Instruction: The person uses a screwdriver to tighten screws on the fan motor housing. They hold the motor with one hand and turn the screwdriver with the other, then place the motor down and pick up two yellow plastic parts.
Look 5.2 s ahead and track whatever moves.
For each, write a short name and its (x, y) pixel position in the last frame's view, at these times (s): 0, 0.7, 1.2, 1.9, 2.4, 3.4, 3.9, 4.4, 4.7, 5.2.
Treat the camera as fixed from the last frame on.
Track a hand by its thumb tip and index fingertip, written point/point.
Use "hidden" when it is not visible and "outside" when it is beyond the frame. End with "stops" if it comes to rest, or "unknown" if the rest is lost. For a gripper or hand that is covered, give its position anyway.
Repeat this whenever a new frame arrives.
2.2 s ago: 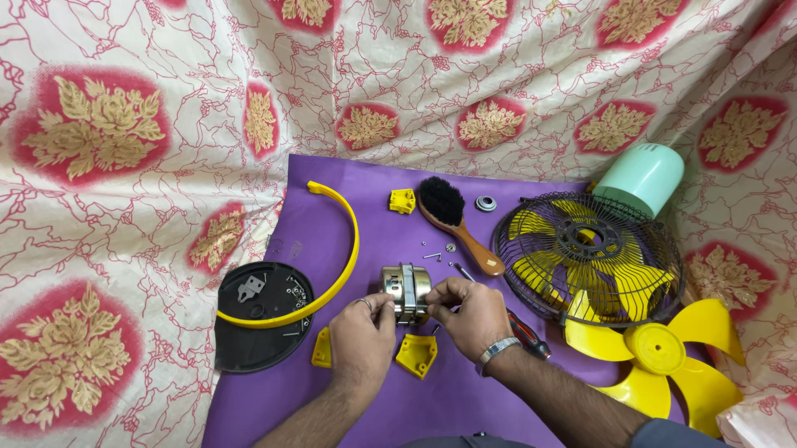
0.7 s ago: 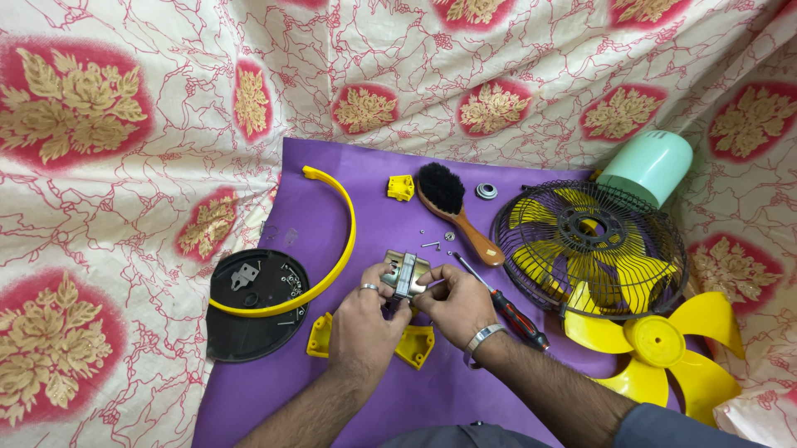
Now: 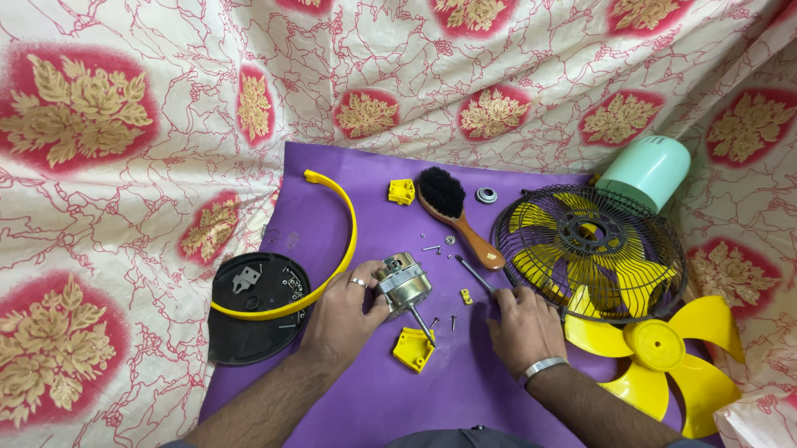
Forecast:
screwdriver with black and red handle: (488, 287) (477, 293) (427, 285) (457, 315) (446, 280) (435, 274) stops
left hand: (382, 301)/(378, 264) (387, 290)/(378, 263) (392, 297)/(383, 269) (386, 287)/(377, 267) (392, 289)/(380, 267) (401, 292)/(391, 275) (396, 295)/(390, 280) (387, 278)/(386, 271) (388, 277)/(387, 262) (386, 279)/(376, 244)
right hand: (492, 323)/(499, 291) (474, 307)/(482, 293) (418, 310)/(431, 284) (446, 338)/(461, 316) (433, 296)/(446, 301) (417, 299)/(442, 293) stops

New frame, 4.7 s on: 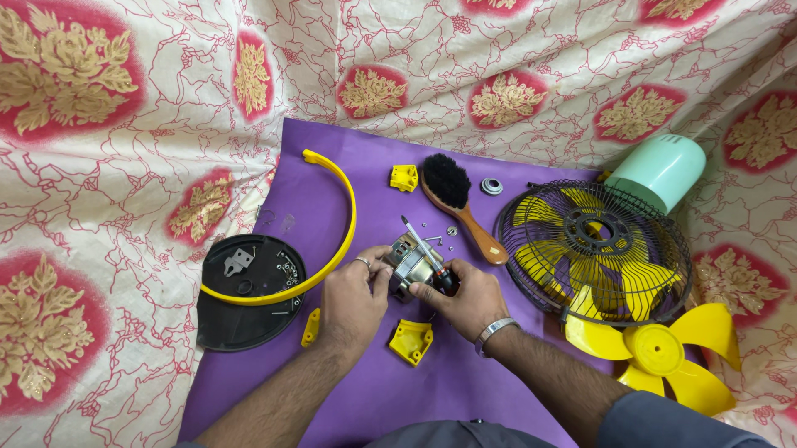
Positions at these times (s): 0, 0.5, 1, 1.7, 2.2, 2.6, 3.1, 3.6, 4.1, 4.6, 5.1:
screwdriver with black and red handle: (438, 270) (439, 268) (439, 266) (463, 316) (460, 320) (456, 320) (459, 330) (470, 331) (477, 328) (478, 317) (477, 312)
left hand: (389, 268)/(389, 252) (387, 270)/(378, 232) (401, 289)/(390, 236) (389, 268)/(384, 240) (389, 268)/(381, 236) (391, 269)/(381, 234) (392, 279)/(392, 241) (405, 282)/(401, 245) (408, 288)/(401, 251) (403, 286)/(394, 246) (402, 285)/(394, 245)
right hand: (411, 292)/(442, 280) (412, 290)/(444, 280) (412, 290)/(442, 282) (465, 343)/(468, 305) (460, 344)/(463, 311) (470, 349)/(468, 317) (466, 363)/(479, 330) (479, 348)/(480, 338) (483, 347)/(486, 331) (481, 347)/(497, 316) (483, 348)/(497, 311)

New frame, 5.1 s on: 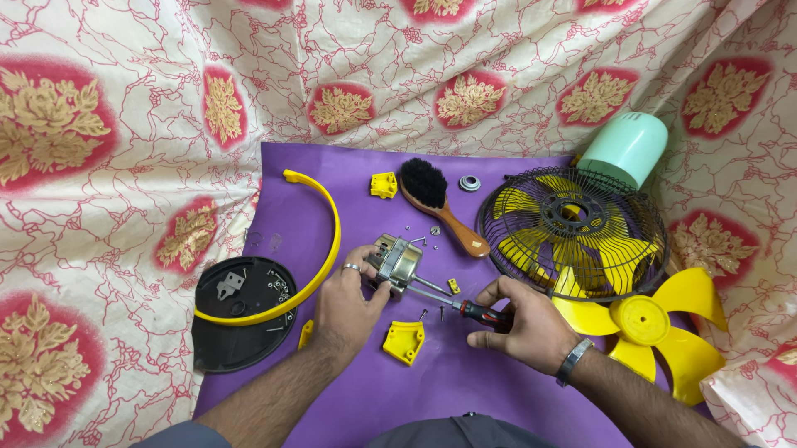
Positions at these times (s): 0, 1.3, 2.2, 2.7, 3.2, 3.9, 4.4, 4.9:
left hand: (386, 289)/(375, 250) (381, 284)/(362, 251) (379, 283)/(361, 250) (380, 284)/(360, 252) (378, 283)/(360, 252) (378, 283)/(360, 255) stops
right hand: (473, 340)/(483, 303) (473, 312)/(466, 294) (472, 322)/(473, 304) (473, 321)/(478, 303) (474, 315)/(476, 304) (467, 300)/(469, 305) (470, 315)/(472, 304) (472, 312)/(470, 308)

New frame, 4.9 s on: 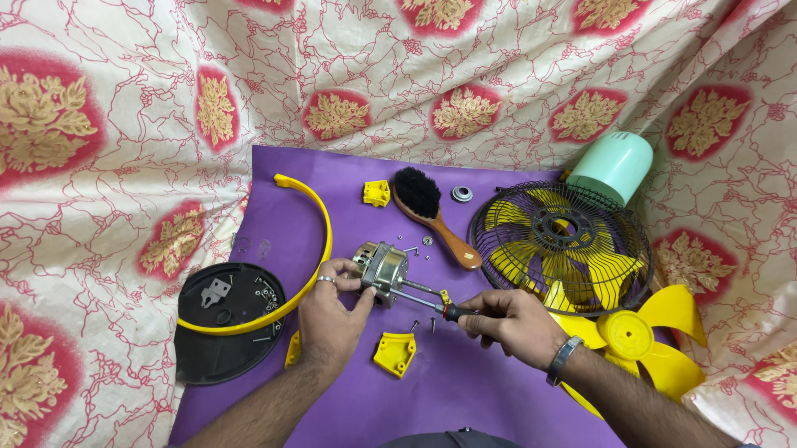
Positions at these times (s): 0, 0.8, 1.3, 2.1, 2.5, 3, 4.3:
right hand: (463, 324)/(460, 319) (460, 337)/(476, 324) (457, 332)/(475, 325) (452, 321)/(460, 336) (454, 322)/(460, 334) (459, 328)/(467, 327) (456, 337)/(472, 319)

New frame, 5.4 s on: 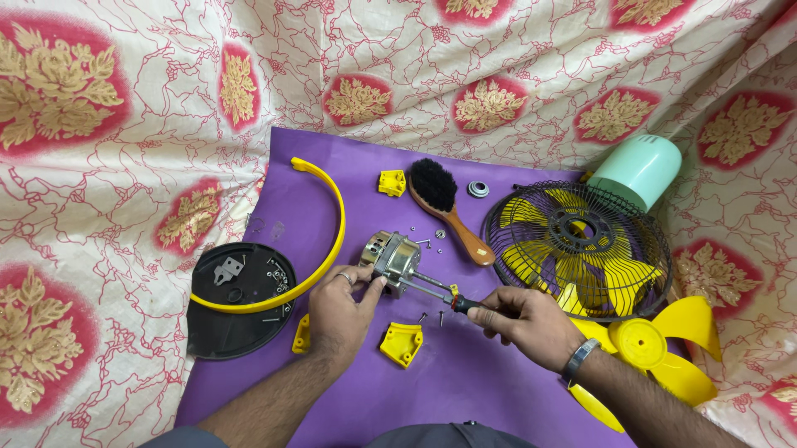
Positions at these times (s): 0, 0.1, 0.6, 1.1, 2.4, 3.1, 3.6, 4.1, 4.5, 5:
right hand: (472, 319)/(484, 326) (475, 315)/(478, 321) (471, 317)/(474, 311) (469, 321)/(480, 302) (476, 312)/(485, 320) (467, 327)/(488, 307) (464, 326)/(481, 307) stops

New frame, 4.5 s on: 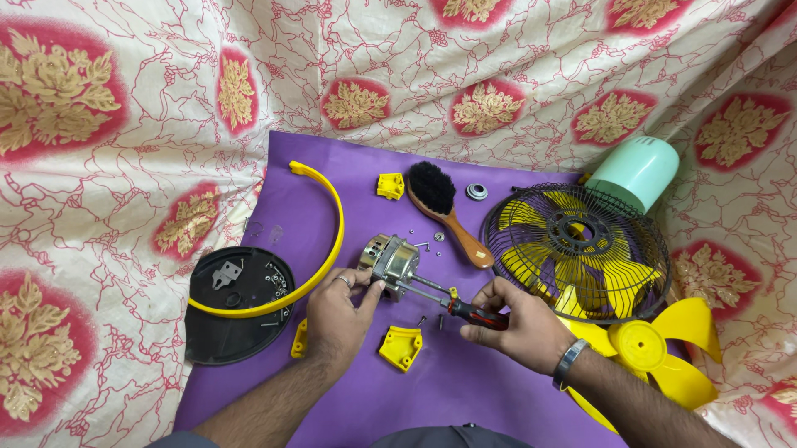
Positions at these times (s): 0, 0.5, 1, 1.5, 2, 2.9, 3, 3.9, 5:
right hand: (462, 332)/(479, 310) (467, 333)/(480, 308) (465, 331)/(478, 307) (471, 320)/(472, 303) (472, 314)/(471, 313) (464, 331)/(483, 312) (468, 333)/(482, 304) (469, 323)/(477, 315) (465, 328)/(478, 321)

